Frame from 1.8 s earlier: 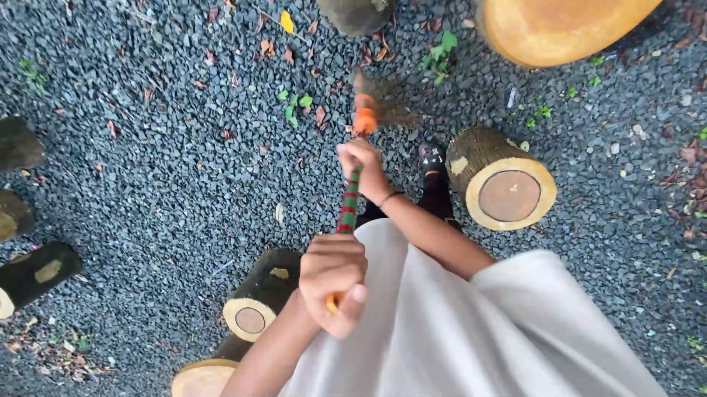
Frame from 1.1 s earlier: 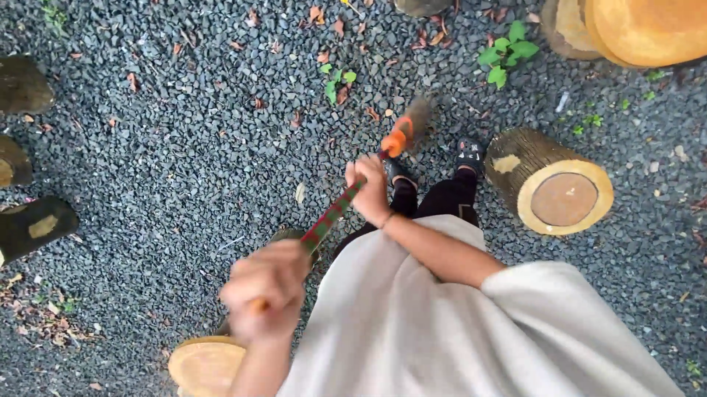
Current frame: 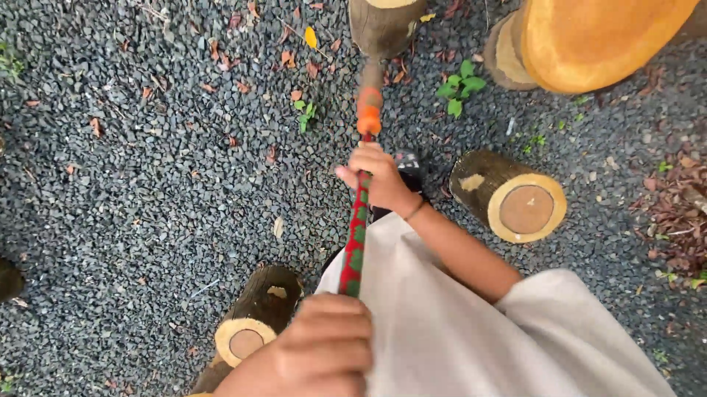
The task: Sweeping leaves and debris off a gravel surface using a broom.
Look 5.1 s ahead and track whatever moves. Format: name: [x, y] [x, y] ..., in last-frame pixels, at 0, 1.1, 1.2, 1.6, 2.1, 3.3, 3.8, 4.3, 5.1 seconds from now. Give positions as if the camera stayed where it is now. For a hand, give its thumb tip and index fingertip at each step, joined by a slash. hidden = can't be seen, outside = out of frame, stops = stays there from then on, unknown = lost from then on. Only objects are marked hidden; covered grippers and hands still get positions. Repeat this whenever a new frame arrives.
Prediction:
broom with red and green handle: [363, 185] [341, 56] [334, 50] [197, 2] [129, 83] [11, 185] [13, 205] outside outside
left hand: [382, 390]/[354, 380] [302, 153]/[320, 203] [232, 52]/[260, 128] [276, 120]/[249, 144] outside outside outside outside outside
right hand: [340, 167]/[362, 179] [307, 61]/[333, 91] [306, 65]/[327, 95] [179, 19]/[206, 46] [188, 93]/[209, 111] [78, 170]/[98, 169] [101, 197]/[113, 183] [59, 45]/[80, 41] outside

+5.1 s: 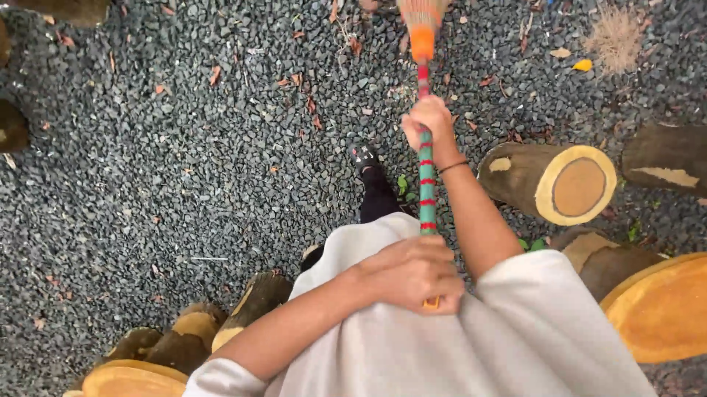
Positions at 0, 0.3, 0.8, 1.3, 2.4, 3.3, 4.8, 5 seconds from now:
broom with red and green handle: [425, 141] [454, 115] [469, 141] [484, 64] [246, 51] outside outside outside
left hand: [466, 289]/[437, 296] [511, 287]/[455, 285] [509, 102]/[482, 139] [552, 249]/[491, 246] [240, 176]/[244, 202] [209, 145]/[220, 168] outside outside
right hand: [408, 113]/[420, 132] [420, 103]/[434, 124] [449, 138]/[448, 152] [430, 37]/[436, 70] [260, 52]/[283, 62] outside/[310, 5] outside outside

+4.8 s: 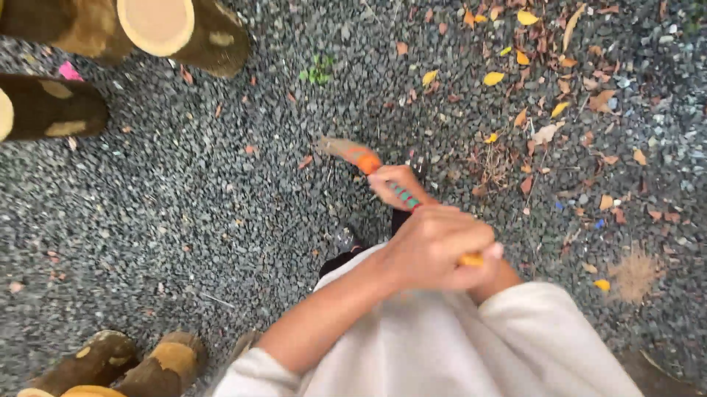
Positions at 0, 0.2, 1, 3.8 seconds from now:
broom with red and green handle: [395, 190] [473, 120] [618, 57] [351, 359]
left hand: [496, 249]/[475, 258] [558, 173]/[527, 189] outside/[687, 126] unknown
right hand: [417, 172]/[413, 177] [440, 113]/[454, 123] [532, 73]/[552, 86] [369, 359]/[359, 348]

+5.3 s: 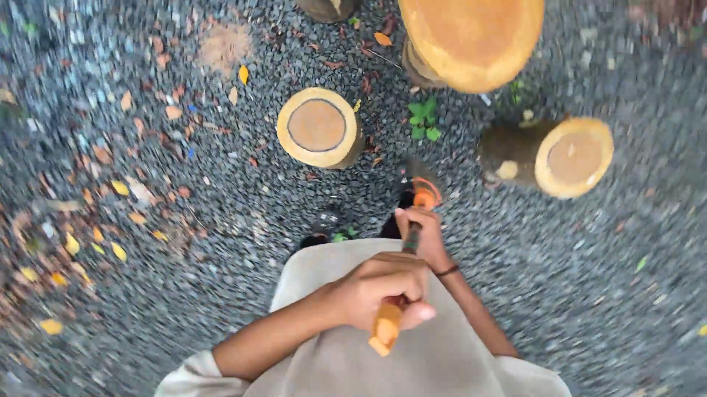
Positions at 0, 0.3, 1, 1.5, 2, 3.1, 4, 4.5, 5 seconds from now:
broom with red and green handle: [412, 237] [451, 137] [460, 231] [467, 251] [522, 299] [503, 243] [486, 197] [447, 196] [427, 181]
left hand: [430, 308]/[402, 303] [550, 202]/[494, 230] [554, 271]/[550, 305] [496, 299]/[503, 322] outside [558, 340]/[574, 348] [580, 238]/[581, 265] [574, 329]/[542, 338] [441, 216]/[431, 235]
right hand: [397, 210]/[411, 232] [413, 139]/[432, 157] [433, 232]/[452, 228] [442, 227]/[460, 225] [476, 288]/[500, 284] [465, 238]/[485, 234] [451, 200]/[469, 191] [424, 171]/[449, 176] [419, 173]/[443, 171]

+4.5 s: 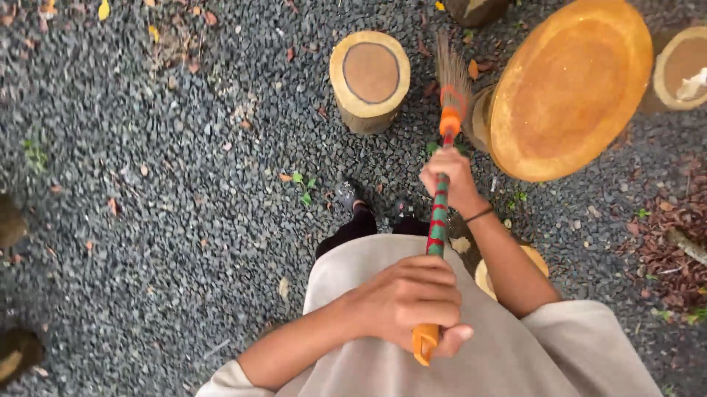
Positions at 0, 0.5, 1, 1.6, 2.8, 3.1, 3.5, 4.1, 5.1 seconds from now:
broom with red and green handle: [442, 187] [432, 169] outside outside outside outside outside outside outside
left hand: [471, 325]/[434, 322] [439, 182]/[417, 191] outside outside outside outside outside outside outside
right hand: [428, 168]/[444, 187] [420, 169]/[440, 182] outside outside outside outside outside [445, 28]/[452, 49] outside/[418, 0]

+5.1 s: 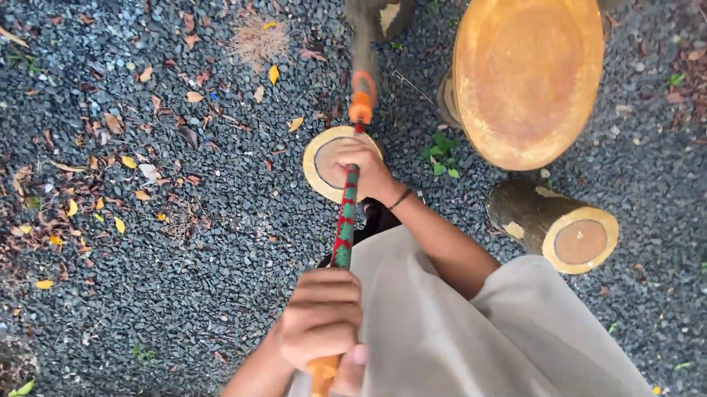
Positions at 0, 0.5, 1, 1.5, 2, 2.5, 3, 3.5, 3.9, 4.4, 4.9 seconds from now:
broom with red and green handle: [352, 179] [340, 91] outside outside [290, 6] outside [253, 61] outside outside outside outside
left hand: [364, 346]/[335, 347] [324, 103]/[322, 137] outside outside outside outside [398, 2]/[381, 50] outside/[420, 25] outside outside outside
right hand: [338, 162]/[357, 172] [331, 98]/[350, 103] [317, 41]/[339, 46] [321, 28]/[342, 32] [292, 69]/[309, 72] [263, 73]/[287, 77] [251, 118]/[279, 108] [365, 68]/[397, 61] outside outside outside

